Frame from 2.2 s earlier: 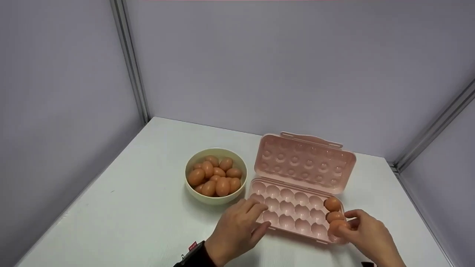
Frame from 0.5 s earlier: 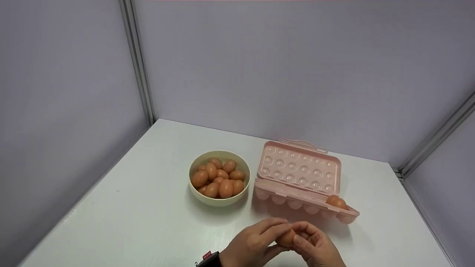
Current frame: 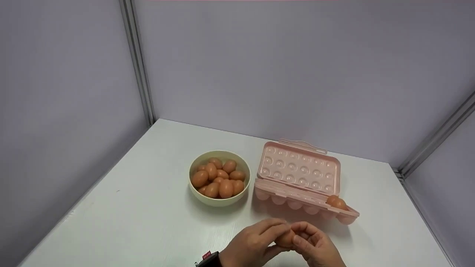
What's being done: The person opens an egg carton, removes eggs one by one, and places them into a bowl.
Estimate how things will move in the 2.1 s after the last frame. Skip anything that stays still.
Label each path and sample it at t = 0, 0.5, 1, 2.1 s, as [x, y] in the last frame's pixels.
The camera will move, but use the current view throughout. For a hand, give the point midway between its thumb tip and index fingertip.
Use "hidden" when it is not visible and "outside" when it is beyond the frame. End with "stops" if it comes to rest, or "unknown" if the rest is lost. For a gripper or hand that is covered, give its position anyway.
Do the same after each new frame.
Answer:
brown egg: [286, 237] [285, 236] [260, 204] hidden
left hand: [290, 239] [288, 238] [261, 205] unknown

